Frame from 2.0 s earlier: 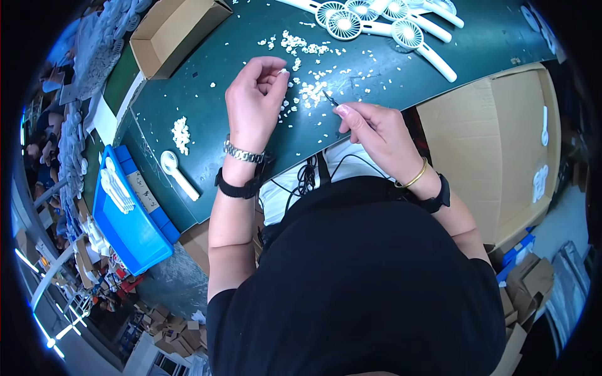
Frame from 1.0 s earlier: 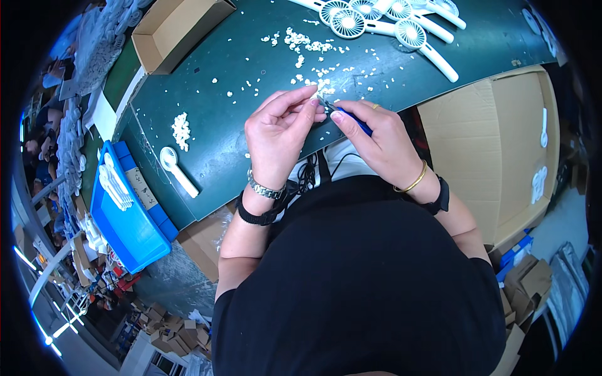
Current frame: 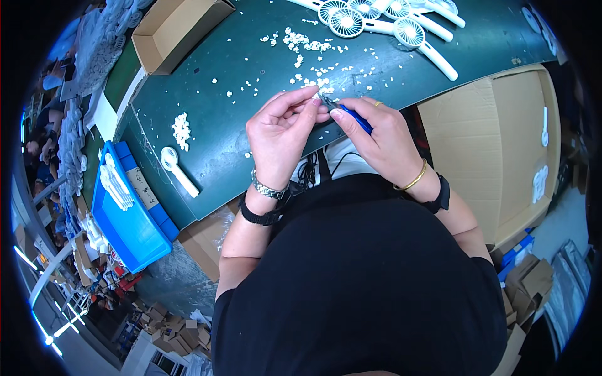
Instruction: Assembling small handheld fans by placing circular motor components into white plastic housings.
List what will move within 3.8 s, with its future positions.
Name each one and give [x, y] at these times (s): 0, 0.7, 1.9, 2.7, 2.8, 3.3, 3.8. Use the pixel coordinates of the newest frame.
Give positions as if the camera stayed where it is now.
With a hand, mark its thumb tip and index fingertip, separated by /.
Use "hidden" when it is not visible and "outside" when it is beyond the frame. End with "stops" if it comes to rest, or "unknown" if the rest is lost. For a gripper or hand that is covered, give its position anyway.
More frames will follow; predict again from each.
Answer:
small white plastic piece: hidden hidden hidden hidden hidden [299, 57] [318, 86]
right hand: [338, 116]/[340, 103] [343, 112]/[339, 107] [341, 112]/[335, 120] [350, 100]/[338, 110] [350, 100]/[339, 110] [352, 101]/[340, 112] [350, 103]/[327, 125]

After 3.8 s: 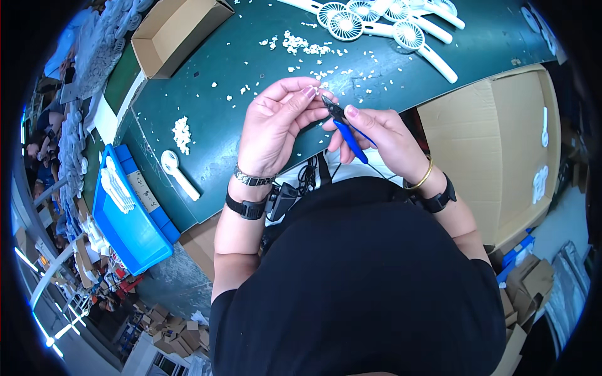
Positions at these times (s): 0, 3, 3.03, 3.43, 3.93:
blue-handled flush cutters: [343, 126] [341, 105] [340, 105] [339, 106] [336, 108]
small white plastic piece: hidden hidden hidden [263, 43] [274, 63]
left hand: [309, 88]/[320, 80] [280, 87]/[279, 78] [275, 83]/[273, 74] [263, 49]/[263, 41] [270, 64]/[268, 58]
right hand: [349, 107]/[326, 129] [349, 113]/[337, 119] stops

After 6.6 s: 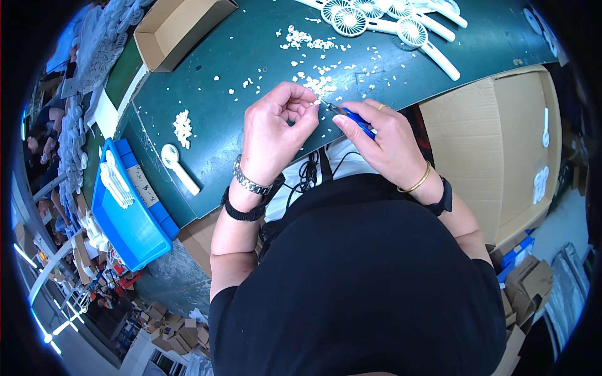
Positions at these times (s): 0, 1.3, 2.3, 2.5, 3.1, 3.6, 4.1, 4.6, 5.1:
blue-handled flush cutters: [348, 115] [347, 113] [343, 103] [347, 105] [350, 97] [352, 92] [357, 93] [357, 95] [349, 91]
small white plastic piece: hidden [317, 98] [300, 91] hidden hidden hidden hidden hidden hidden
right hand: [340, 122]/[344, 107] [341, 120]/[345, 107] [348, 112]/[345, 115] [353, 107]/[344, 115] unknown

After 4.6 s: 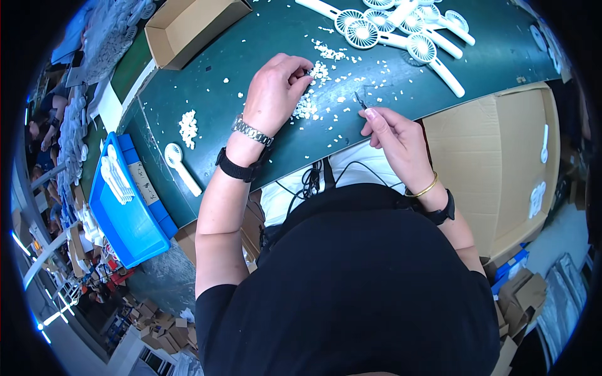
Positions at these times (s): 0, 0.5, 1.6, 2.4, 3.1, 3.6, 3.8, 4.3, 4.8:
blue-handled flush cutters: [364, 106] [357, 101] [340, 123] [345, 127] [347, 128] [344, 128] [344, 127] [354, 114] [354, 114]
small white plastic piece: hidden [301, 74] [320, 111] [329, 116] [326, 113] [330, 117] [329, 117] hidden hidden
left hand: [310, 79]/[308, 69] [301, 79]/[301, 72] [321, 117]/[323, 104] [327, 121]/[325, 108] [323, 121]/[325, 106] [327, 122]/[329, 107] [328, 122]/[329, 108] [301, 96]/[298, 87] [311, 83]/[310, 76]
right hand: [370, 113]/[359, 116] [365, 110]/[354, 111] [351, 125]/[342, 119] [349, 133]/[341, 127] [351, 132]/[345, 124] [350, 134]/[344, 127] [350, 133]/[343, 128] [360, 121]/[350, 124] [361, 122]/[351, 123]

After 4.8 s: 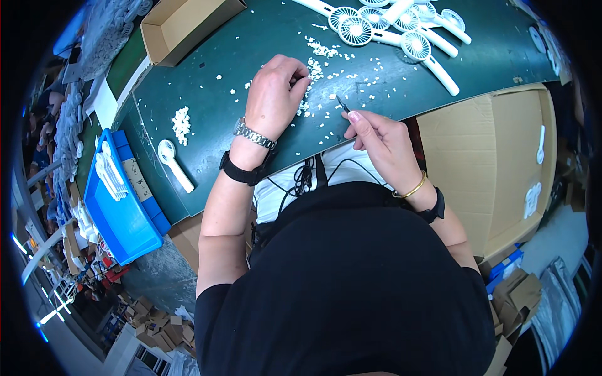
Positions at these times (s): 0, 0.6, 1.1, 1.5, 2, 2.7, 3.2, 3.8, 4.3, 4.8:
small white plastic piece: hidden hidden hidden hidden hidden hidden hidden hidden [299, 67] [330, 98]
left hand: [304, 77]/[303, 70] [320, 105]/[324, 93] [323, 108]/[325, 95] [323, 110]/[325, 97] [322, 107]/[324, 95] [320, 109]/[320, 99] [320, 108]/[319, 99] [293, 81]/[292, 73] [301, 69]/[297, 63] [324, 103]/[327, 91]
right hand: [353, 117]/[344, 117] [345, 123]/[341, 112] [345, 124]/[343, 114] [345, 125]/[344, 115] [348, 123]/[342, 117] [345, 127]/[340, 119] [345, 124]/[341, 117] [351, 115]/[342, 116] [352, 116]/[343, 113] [348, 122]/[344, 108]

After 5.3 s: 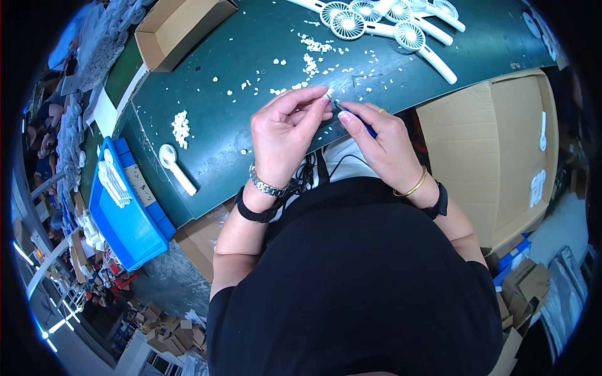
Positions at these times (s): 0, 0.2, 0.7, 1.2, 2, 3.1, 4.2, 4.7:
left hand: [322, 101]/[324, 89] [322, 100]/[323, 85] [323, 101]/[323, 85] [326, 101]/[327, 88] [321, 101]/[318, 90] [308, 76]/[306, 69] [326, 100]/[327, 87] [321, 97]/[322, 84]

